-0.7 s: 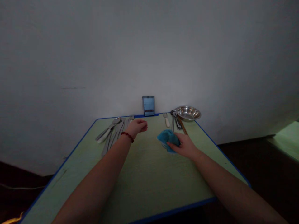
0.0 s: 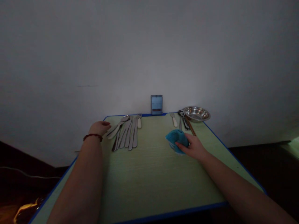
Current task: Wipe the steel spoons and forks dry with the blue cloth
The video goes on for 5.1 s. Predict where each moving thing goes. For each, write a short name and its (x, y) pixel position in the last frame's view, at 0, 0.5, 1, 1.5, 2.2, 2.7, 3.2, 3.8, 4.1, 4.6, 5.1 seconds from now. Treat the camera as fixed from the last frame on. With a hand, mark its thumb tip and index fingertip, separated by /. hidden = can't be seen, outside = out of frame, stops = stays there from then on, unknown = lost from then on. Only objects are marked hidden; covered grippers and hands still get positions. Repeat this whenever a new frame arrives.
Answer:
round-bowled steel spoon: hidden hidden hidden hidden (118, 126) (119, 125) (121, 122) (122, 119) (122, 116) (120, 117) (123, 115)
utensil with long white handle: (115, 131) (115, 131) (116, 132) (116, 132) (116, 132) (118, 131) hidden hidden hidden (124, 130) (124, 130)
left hand: (112, 127)/(110, 126) (115, 130)/(114, 128) (117, 130)/(117, 131) (116, 130)/(116, 130) (117, 128)/(116, 128) (118, 128)/(118, 128) unknown

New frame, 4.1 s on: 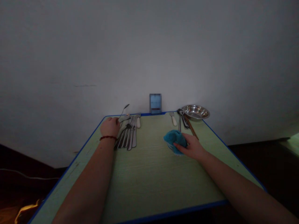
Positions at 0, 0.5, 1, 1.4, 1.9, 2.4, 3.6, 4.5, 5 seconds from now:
blue cloth: (174, 141) (174, 142) (174, 141) (176, 139) (176, 133) (170, 125) (172, 127) (168, 124) (167, 125)
round-bowled steel spoon: (121, 116) (119, 116) (122, 115) (132, 116) (141, 121) (149, 129) (154, 133) (161, 141) (163, 142)
left hand: (119, 121)/(118, 120) (119, 122)/(117, 121) (123, 121)/(123, 120) (133, 123)/(136, 121) (143, 128)/(143, 128) (150, 137)/(151, 134) (157, 140)/(156, 136) (166, 148)/(162, 141) (167, 150)/(164, 143)
right hand: (175, 145)/(174, 139) (175, 145)/(174, 140) (175, 145)/(175, 141) (176, 142)/(175, 138) (176, 132)/(173, 128) (171, 122)/(169, 120) (173, 126)/(171, 124) (173, 131)/(166, 123) (170, 132)/(162, 128)

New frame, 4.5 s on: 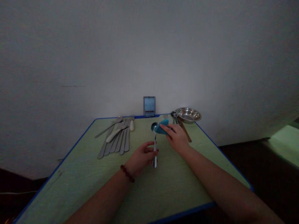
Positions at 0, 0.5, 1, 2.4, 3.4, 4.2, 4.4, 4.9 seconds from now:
left hand: (160, 152)/(156, 144) (161, 154)/(158, 146) (158, 153)/(156, 147) (161, 157)/(163, 150) (161, 156)/(161, 151) stops
right hand: (167, 133)/(160, 125) (164, 135)/(156, 131) (161, 136)/(154, 133) (163, 136)/(156, 133) (166, 133)/(159, 128) (166, 134)/(158, 129) (165, 135)/(157, 130) (164, 136)/(157, 131)

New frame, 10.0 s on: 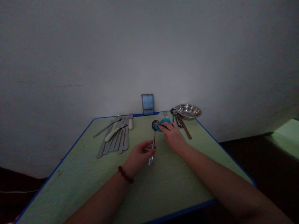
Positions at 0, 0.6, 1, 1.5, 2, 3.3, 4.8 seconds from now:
left hand: (156, 150)/(156, 144) (157, 151)/(157, 145) (157, 153)/(157, 146) (158, 153)/(159, 148) (158, 153)/(158, 148) (157, 150)/(158, 145) (159, 154)/(159, 149)

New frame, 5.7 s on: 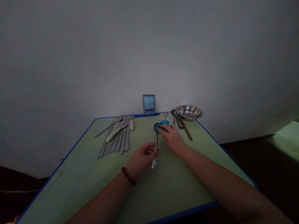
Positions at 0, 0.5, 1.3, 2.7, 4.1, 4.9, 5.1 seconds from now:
blue cloth: (161, 126) (162, 126) (165, 125) (166, 130) (161, 125) stops
round-bowled steel spoon: (156, 145) (155, 144) (156, 144) (156, 138) (153, 143) stops
left hand: (159, 153)/(158, 146) (158, 151)/(158, 146) (159, 153)/(158, 146) (157, 149)/(158, 142) (157, 146)/(158, 144) (158, 149)/(160, 145) (158, 150)/(160, 146)
right hand: (164, 134)/(156, 129) (165, 134)/(157, 128) (167, 132)/(160, 126) (169, 130)/(164, 120) (165, 133)/(156, 128) stops

